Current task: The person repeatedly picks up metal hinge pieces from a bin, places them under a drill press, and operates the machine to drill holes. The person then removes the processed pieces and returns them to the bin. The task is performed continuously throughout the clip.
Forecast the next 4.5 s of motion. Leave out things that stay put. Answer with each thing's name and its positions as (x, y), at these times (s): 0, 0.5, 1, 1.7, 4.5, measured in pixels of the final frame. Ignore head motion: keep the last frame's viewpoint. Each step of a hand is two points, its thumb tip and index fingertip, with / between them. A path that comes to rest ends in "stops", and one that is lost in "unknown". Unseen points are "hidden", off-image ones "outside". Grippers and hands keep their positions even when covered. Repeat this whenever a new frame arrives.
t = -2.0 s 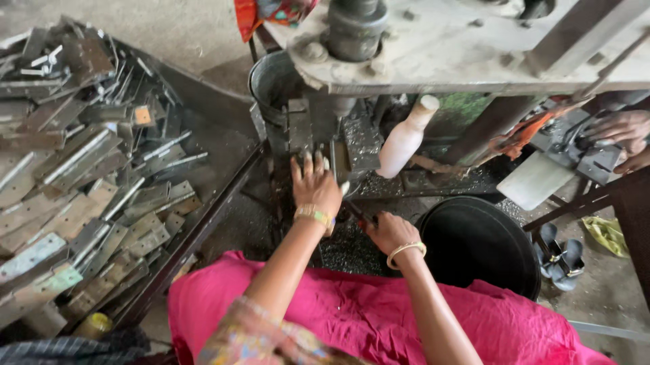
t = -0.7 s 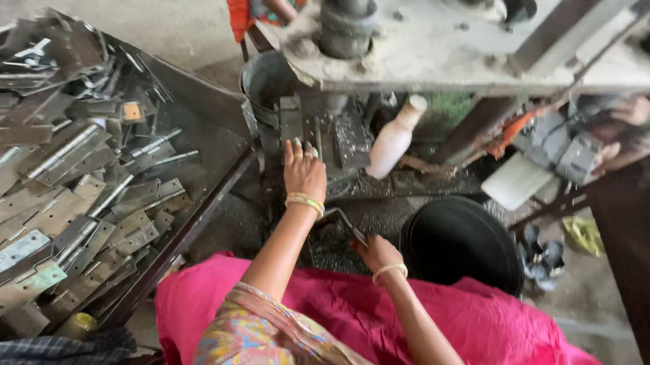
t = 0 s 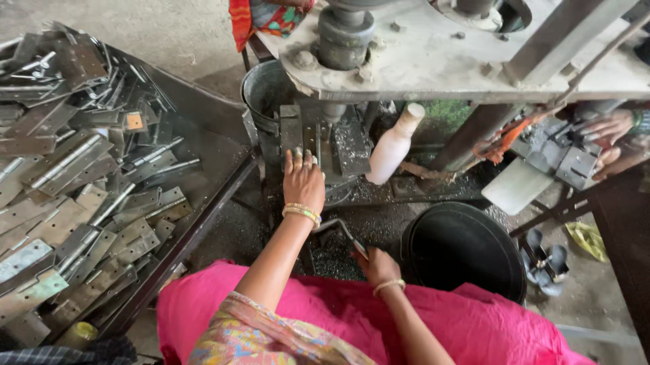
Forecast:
bent metal lever handle: (345, 231) (345, 231) (349, 226) (358, 213) (400, 190)
steel hinge: (316, 144) (314, 132) (309, 120) (76, 191) hidden
left hand: (320, 170)/(313, 159) (318, 155)/(316, 140) (318, 140)/(313, 127) (136, 172)/(86, 153) (145, 188)/(132, 179)
right hand: (350, 250)/(365, 260) (351, 251)/(365, 261) (354, 252)/(367, 260) (370, 241)/(384, 237) (546, 323)/outside

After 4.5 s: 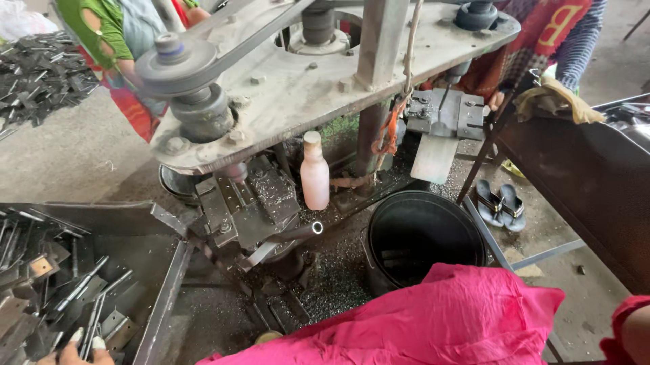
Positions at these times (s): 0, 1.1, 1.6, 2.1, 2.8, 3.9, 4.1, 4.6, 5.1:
bent metal lever handle: (282, 237) (297, 244) (311, 254) (320, 268) (317, 257) (310, 260) (310, 259) (309, 256) (316, 255)
steel hinge: hidden (215, 247) (246, 200) (256, 210) (248, 195) (268, 226) (257, 197) (251, 204) (248, 194)
left hand: (96, 326)/(77, 324) (200, 273)/(196, 256) (285, 231)/(266, 216) (271, 233)/(256, 224) (260, 215)/(253, 204) (277, 252)/(271, 243) (269, 210)/(266, 197) (281, 231)/(264, 226) (273, 217)/(255, 208)
right hand: (458, 295)/(521, 251) (320, 245)/(320, 243) (337, 265)/(341, 258) (336, 289)/(349, 285) (337, 276)/(352, 273) (318, 269)/(331, 244) (325, 272)/(333, 249) (326, 278)/(338, 254) (336, 276)/(352, 264)

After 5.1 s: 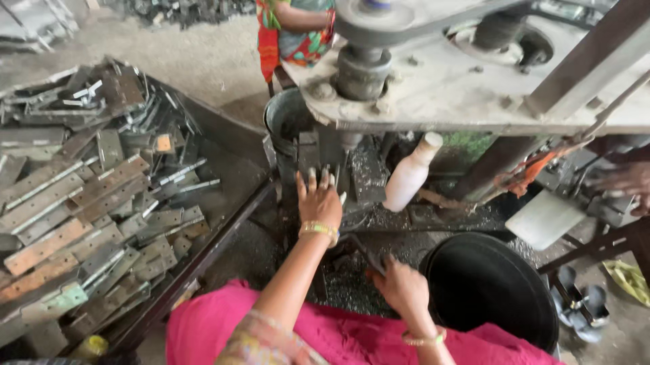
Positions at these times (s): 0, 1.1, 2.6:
left hand: (343, 193)/(330, 177) (340, 193)/(327, 177) (204, 208)/(196, 194)
right hand: (370, 277)/(390, 274) (363, 286)/(378, 288) (388, 257)/(403, 254)

